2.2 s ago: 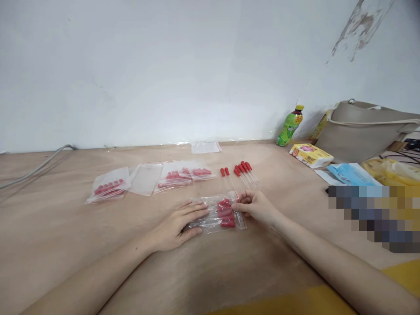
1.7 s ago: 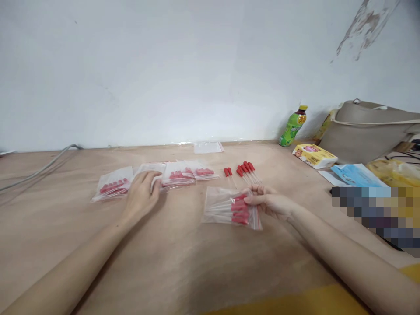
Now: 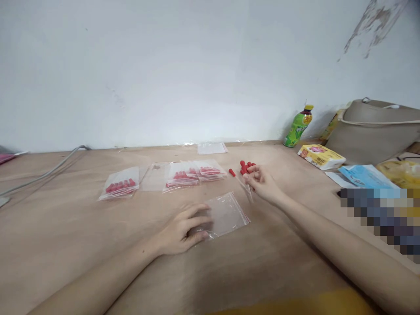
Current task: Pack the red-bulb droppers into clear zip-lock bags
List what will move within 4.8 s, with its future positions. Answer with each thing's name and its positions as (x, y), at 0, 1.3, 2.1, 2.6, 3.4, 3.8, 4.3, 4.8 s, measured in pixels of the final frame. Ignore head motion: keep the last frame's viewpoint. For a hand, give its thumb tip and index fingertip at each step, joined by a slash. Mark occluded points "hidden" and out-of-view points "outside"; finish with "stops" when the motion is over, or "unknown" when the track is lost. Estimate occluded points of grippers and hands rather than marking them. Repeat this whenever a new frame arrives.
clear zip-lock bag: (222, 216) (224, 210) (224, 211) (226, 207) stops
red-bulb dropper: (246, 182) (239, 207) (228, 213) (229, 212) (230, 216) stops
red-bulb dropper: (237, 179) (237, 179) (237, 179) (237, 179) (237, 179) (237, 176) (266, 184) (248, 201)
left hand: (206, 232)/(215, 219) (211, 228)/(224, 218) (212, 229)/(225, 220) (210, 222)/(217, 210) (209, 223)/(218, 215) (209, 223)/(218, 216) (208, 223)/(218, 216) (210, 224)/(219, 211)
right hand: (244, 174)/(248, 172) (249, 207)/(247, 204) (240, 210)/(241, 217) (241, 203)/(247, 205) (248, 182)/(247, 182) (232, 171)/(235, 173) (261, 177)/(266, 173) (253, 205)/(253, 202)

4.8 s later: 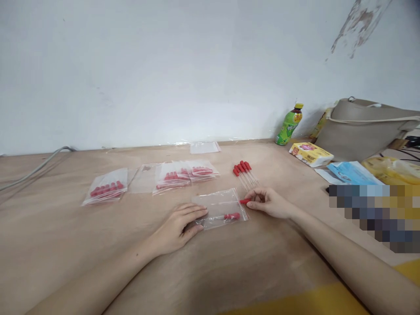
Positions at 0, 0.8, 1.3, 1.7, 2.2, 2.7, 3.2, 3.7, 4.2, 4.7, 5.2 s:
red-bulb dropper: (237, 203) (225, 210) (221, 214) stops
red-bulb dropper: hidden hidden hidden (241, 177) (245, 177) (246, 186) (232, 207) (219, 208) stops
red-bulb dropper: hidden hidden hidden hidden (238, 176) (238, 176) (238, 176) (238, 176) (236, 176) (258, 184) (244, 191)
left hand: (202, 226)/(212, 213) (203, 226)/(211, 211) (202, 226)/(211, 212) (203, 226)/(211, 213) (202, 227)/(211, 213) (203, 227)/(212, 213) (203, 227)/(211, 211) (202, 227)/(211, 211) (201, 225)/(203, 216) (200, 224)/(205, 214) (200, 224)/(205, 204)
right hand: (246, 205)/(246, 202) (236, 203)/(238, 206) (238, 197)/(240, 199) (239, 177)/(242, 180) (242, 170)/(247, 170) (248, 183)/(255, 180) (242, 208)/(244, 206) (240, 195)/(237, 197) (235, 171)/(238, 174) (254, 179)/(261, 169) (248, 186)/(252, 184)

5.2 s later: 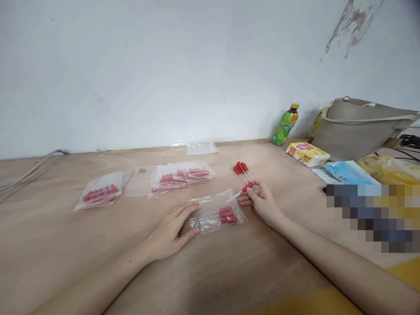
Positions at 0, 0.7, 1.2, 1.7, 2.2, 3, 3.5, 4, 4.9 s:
clear zip-lock bag: (217, 211) (215, 211) (216, 212) (215, 212) (216, 212) (215, 212) (216, 212) (236, 182) (203, 169)
clear zip-lock bag: (138, 182) (138, 182) (138, 182) (138, 182) (138, 182) (138, 182) (138, 182) (137, 181) (161, 156)
red-bulb dropper: (240, 192) (215, 207) (215, 208) (214, 207) (215, 208) (215, 208) (216, 208) hidden hidden
red-bulb dropper: (249, 173) (249, 173) (248, 172) (248, 163) (243, 184) (215, 203) (213, 204) hidden hidden
left hand: (196, 227)/(202, 207) (197, 229)/(204, 210) (198, 230)/(204, 214) (198, 229)/(205, 214) (198, 230)/(204, 211) (199, 229)/(204, 209) (198, 230)/(204, 212) (147, 183)/(149, 180) (136, 172)/(143, 167)
right hand: (245, 188)/(249, 185) (230, 197)/(232, 198) (240, 167)/(244, 170) (245, 159)/(248, 164) (244, 179)/(250, 177) (227, 196)/(227, 196) (230, 190)/(230, 192) (249, 170)/(245, 171) (245, 171)/(248, 172)

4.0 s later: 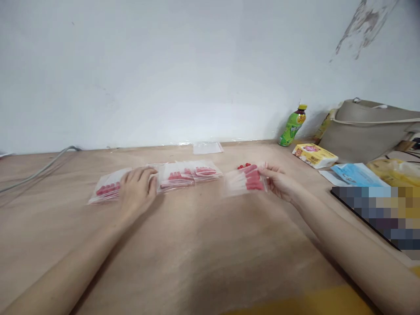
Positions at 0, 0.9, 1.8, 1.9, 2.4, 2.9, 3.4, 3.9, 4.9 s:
clear zip-lock bag: (244, 180) (210, 167) stops
clear zip-lock bag: (147, 177) (171, 153) (221, 212) (221, 212) (220, 212) (222, 210) (222, 209) stops
red-bulb dropper: (254, 173) (255, 172) (260, 170) (261, 170) (256, 182) (253, 187) (241, 204) (234, 208) (232, 205)
left hand: (157, 180)/(158, 177) (148, 168)/(153, 164) (205, 229)/(217, 217) (204, 229)/(217, 216) (200, 221)/(210, 208) (204, 227)/(210, 210) (206, 230)/(212, 207) (206, 231)/(212, 211) (206, 228)/(211, 207)
right hand: (256, 169)/(252, 170) (251, 170)/(254, 172) (256, 170)/(260, 177) (258, 168)/(261, 175) (248, 184)/(263, 168) (252, 183)/(261, 179) (250, 205)/(253, 199) (245, 207)/(242, 205) (241, 207)/(244, 198)

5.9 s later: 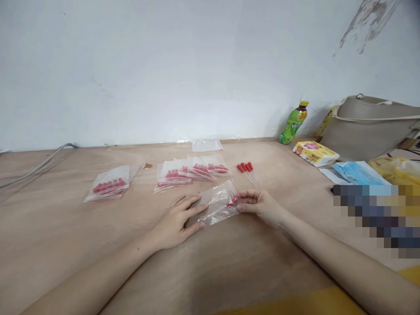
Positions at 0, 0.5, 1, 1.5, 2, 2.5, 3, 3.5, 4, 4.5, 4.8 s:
red-bulb dropper: (225, 207) (224, 206) (221, 209) (221, 215) stops
red-bulb dropper: (253, 172) (253, 172) (253, 172) (253, 172) (253, 172) (260, 167) (242, 190) (229, 201) (220, 208) stops
right hand: (237, 210)/(234, 199) (236, 201)/(234, 202) (235, 205)/(237, 200) (235, 204)/(236, 196) (255, 172)/(258, 167) (257, 167)/(262, 154) (248, 184)/(250, 182) (240, 202)/(235, 198) (250, 176)/(252, 175) (247, 166)/(254, 168) (254, 168)/(260, 165)

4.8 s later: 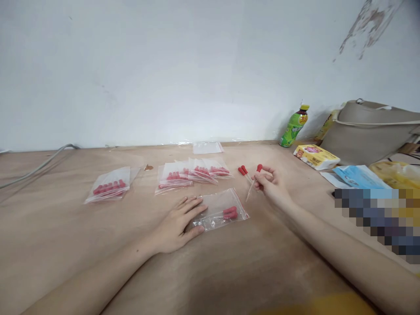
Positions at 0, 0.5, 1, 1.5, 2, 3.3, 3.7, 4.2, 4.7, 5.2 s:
red-bulb dropper: (255, 179) (245, 189) (231, 202) (230, 202) (228, 202) (218, 207) stops
red-bulb dropper: (248, 175) (248, 175) (248, 175) (248, 175) (248, 175) (248, 175) (249, 174) (258, 181) (235, 195) (223, 203)
left hand: (203, 228)/(208, 207) (202, 228)/(208, 206) (203, 227)/(208, 205) (203, 228)/(208, 205) (202, 228)/(208, 206) (202, 227)/(204, 211) (202, 227)/(209, 210) (202, 228)/(209, 211) (202, 227)/(208, 200) (202, 227)/(207, 199)
right hand: (256, 171)/(262, 168) (252, 182)/(256, 181) (241, 199)/(241, 199) (239, 200)/(239, 202) (235, 199)/(231, 200) (247, 178)/(249, 176) (244, 172)/(248, 170) (257, 177)/(262, 176) (245, 189)/(243, 187) (233, 198)/(236, 195)

